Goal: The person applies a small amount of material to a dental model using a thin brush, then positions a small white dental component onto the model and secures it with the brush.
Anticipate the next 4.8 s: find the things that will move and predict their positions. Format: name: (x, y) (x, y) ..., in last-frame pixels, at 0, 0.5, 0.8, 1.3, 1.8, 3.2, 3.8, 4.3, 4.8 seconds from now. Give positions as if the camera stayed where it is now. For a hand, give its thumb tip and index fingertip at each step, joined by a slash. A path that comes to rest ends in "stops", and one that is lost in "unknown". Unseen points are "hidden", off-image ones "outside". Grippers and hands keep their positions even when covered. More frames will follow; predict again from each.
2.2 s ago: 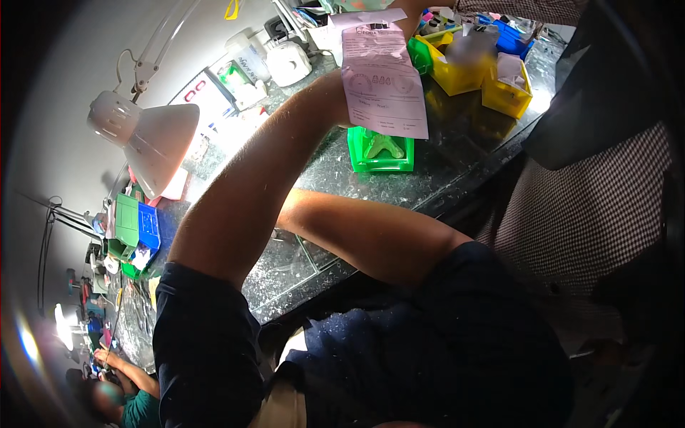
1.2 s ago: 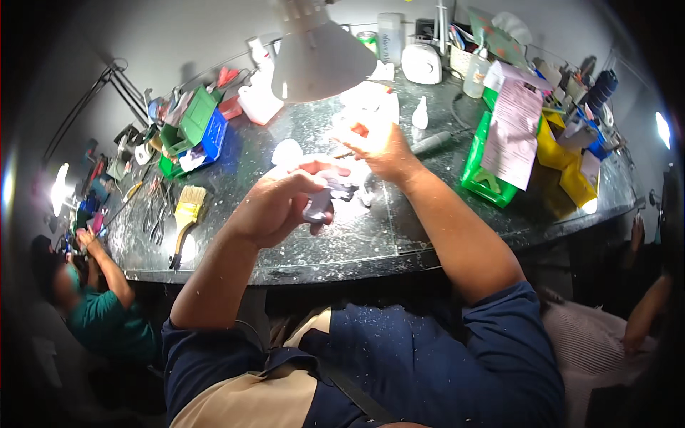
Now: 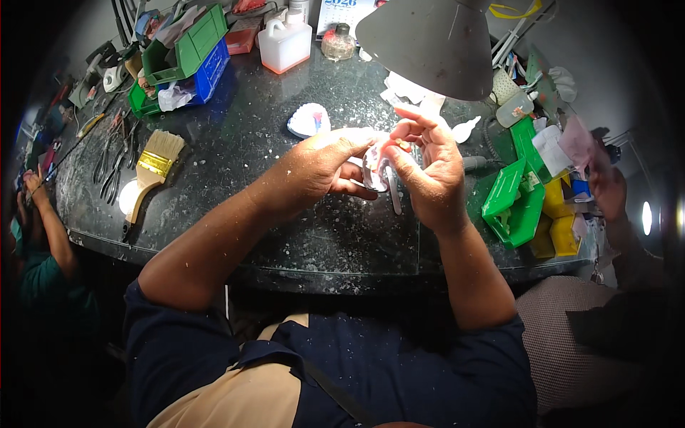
white dental model: (376, 166) (377, 164) (374, 155) (377, 141) (378, 143) (378, 140) (383, 136) (383, 131) (374, 127)
small pink denture piece: (395, 144) (385, 147) (380, 147) (374, 146) hidden (383, 131) (385, 129) hidden hidden
left hand: (364, 144)/(377, 137) (383, 166)/(390, 145) (377, 159)/(384, 133) (368, 152)/(373, 119) (372, 152)/(372, 127) (352, 124)/(365, 114) (365, 137)/(377, 121) (351, 125)/(361, 117) (372, 139)/(370, 115)
right hand: (390, 148)/(396, 109) (384, 150)/(389, 112) (390, 148)/(396, 131) (386, 146)/(397, 128) (384, 151)/(393, 130) (391, 145)/(405, 129) (395, 143)/(410, 129) (400, 136)/(407, 131) (398, 140)/(411, 112)

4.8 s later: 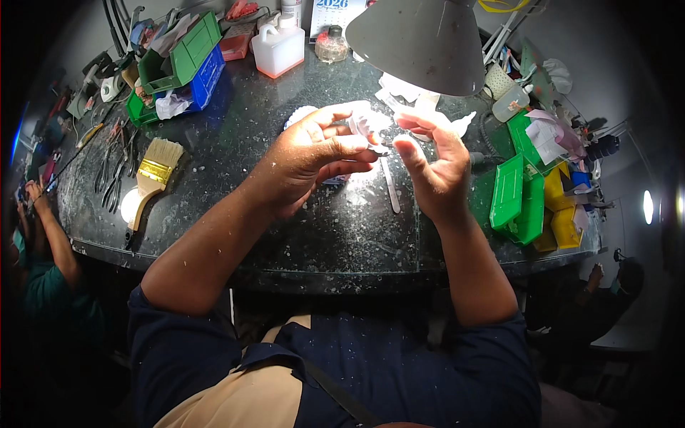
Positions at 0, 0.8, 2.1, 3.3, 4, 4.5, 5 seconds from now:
white dental model: (368, 126) (359, 131) (341, 120) (338, 107) (327, 103) stops
pink and white paper forms: (553, 135) (553, 135) (553, 135) (563, 117) (534, 169) stops
left hand: (366, 138)/(365, 114) (361, 138)/(354, 118) (342, 142)/(327, 91) (342, 120)/(337, 89) (331, 114)/(326, 88) stops
right hand: (393, 138)/(405, 110) (376, 153)/(384, 135) (364, 147)/(373, 127) (601, 125)/(575, 116) (560, 183)/(568, 185) (545, 186)/(553, 183) (541, 190)/(554, 183)

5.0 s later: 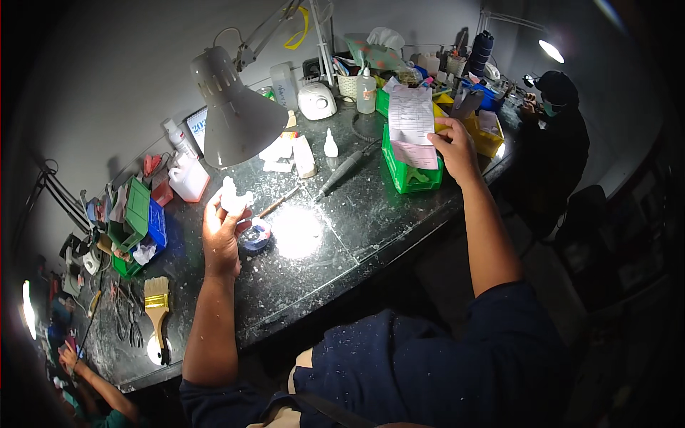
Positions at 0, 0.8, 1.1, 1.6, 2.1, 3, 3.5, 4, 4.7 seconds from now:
white dental model: (234, 199) (235, 198) (235, 197) (235, 198) (235, 197) (239, 197) (247, 197) (258, 199) (259, 195)
green plastic bin with dental casts: (412, 171) (412, 171) (412, 171) (412, 171) (412, 171) (432, 156) stops
pink and white paper forms: (412, 124) (412, 117) (411, 106) (411, 121) (410, 123) (434, 116) stops
left hand: (238, 202)/(229, 188) (239, 202)/(230, 188) (239, 201)/(231, 187) (239, 202)/(231, 188) (239, 202)/(231, 188) (242, 201)/(236, 187) (245, 206)/(235, 188) (258, 212)/(247, 190) (255, 211)/(242, 194)
right hand: (428, 133)/(436, 119) (442, 59)/(432, 53) (433, 42)/(422, 37) (420, 48)/(411, 40) (432, 135)/(443, 133) (449, 140)/(456, 145) (261, 195)/(268, 184) (260, 203)/(261, 186) (263, 199)/(260, 180)

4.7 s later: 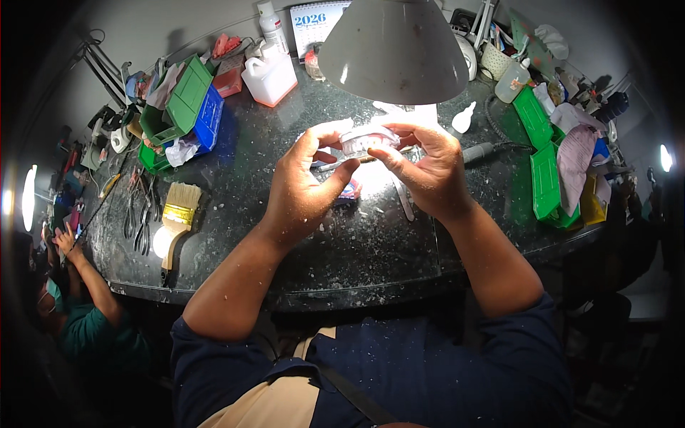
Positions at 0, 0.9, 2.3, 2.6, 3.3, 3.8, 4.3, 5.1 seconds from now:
white dental model: (369, 141) (359, 140) (357, 141) (350, 140) (428, 127) (556, 179) hidden hidden
green plastic bin with dental casts: (551, 187) (551, 187) (551, 187) (551, 187) (551, 187) (551, 187) (546, 183) (624, 248)
pink and white paper forms: (576, 163) (576, 163) (576, 163) (576, 163) (576, 163) (576, 163) (577, 149) (649, 227)
left hand: (354, 158)/(345, 128) (349, 155)/(343, 132) (347, 151)/(344, 128) (348, 149)/(343, 123) (343, 150)/(341, 118) (352, 158)/(356, 132) (330, 142)/(337, 124) (320, 143)/(327, 128)
right hand: (374, 151)/(379, 124) (374, 148)/(378, 128) (383, 133)/(374, 141) (368, 143)/(369, 142) (445, 139)/(450, 134) (558, 179)/(565, 179) (562, 190)/(564, 193) (637, 260)/(636, 258)

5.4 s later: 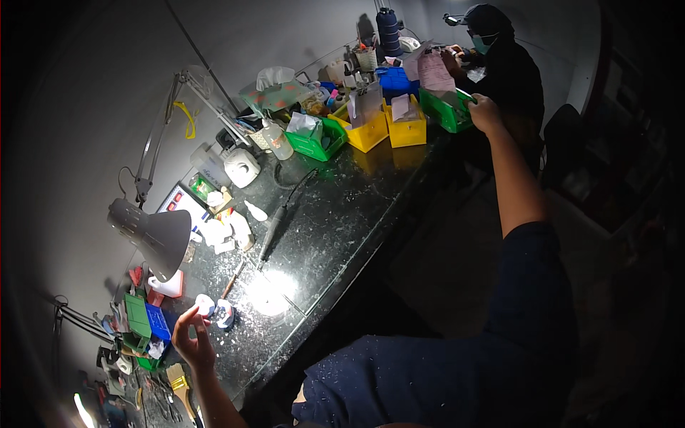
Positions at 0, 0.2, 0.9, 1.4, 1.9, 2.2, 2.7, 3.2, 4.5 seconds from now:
green plastic bin with dental casts: (446, 108) (435, 111) (416, 95) (416, 95) (416, 95) (416, 95) (416, 95) (416, 95) hidden
pink and white paper forms: (435, 71) (414, 77) (387, 69) stops
left hand: (196, 313)/(195, 304) (195, 330)/(194, 321) (196, 333)/(194, 324) (195, 295)/(196, 287) (202, 308)/(204, 308) (206, 315)/(209, 323) (204, 313)/(211, 323) (186, 325)/(207, 332) (184, 330)/(209, 322)
right hand: (464, 96)/(467, 94) (444, 97)/(449, 95) (410, 138)/(407, 135) (233, 361)/(239, 345) (226, 340)/(234, 327) (231, 354)/(240, 337) (230, 348)/(238, 334) (229, 344)/(237, 331) (224, 329)/(226, 318)

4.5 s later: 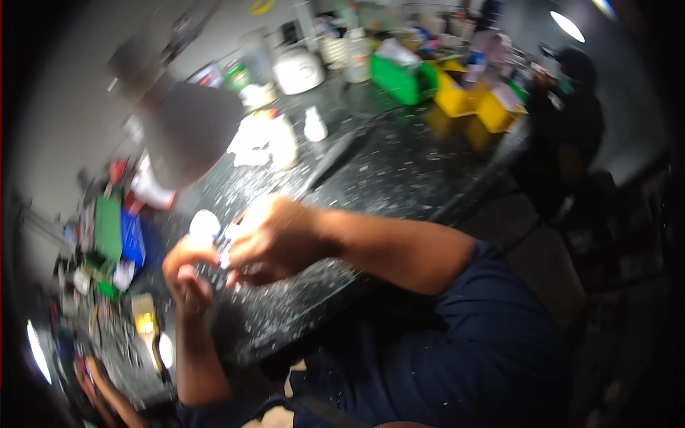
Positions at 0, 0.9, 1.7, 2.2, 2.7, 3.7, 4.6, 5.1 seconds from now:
blue dental model: hidden (238, 251) (232, 231) (235, 231) (235, 232) (233, 222) stops
left hand: (180, 273)/(210, 256) (250, 262)/(237, 242) (225, 244)/(225, 230) (213, 227)/(225, 226) (214, 228)/(224, 227) (219, 232)/(217, 216) (221, 235)/(221, 219) (223, 236)/(220, 218)
right hand: (240, 276)/(244, 259) (243, 216)/(250, 202) (243, 246)/(240, 219) (246, 244)/(243, 216) (244, 243)/(242, 216) (241, 237)/(222, 199) (230, 236)/(227, 212) (230, 236)/(226, 214)

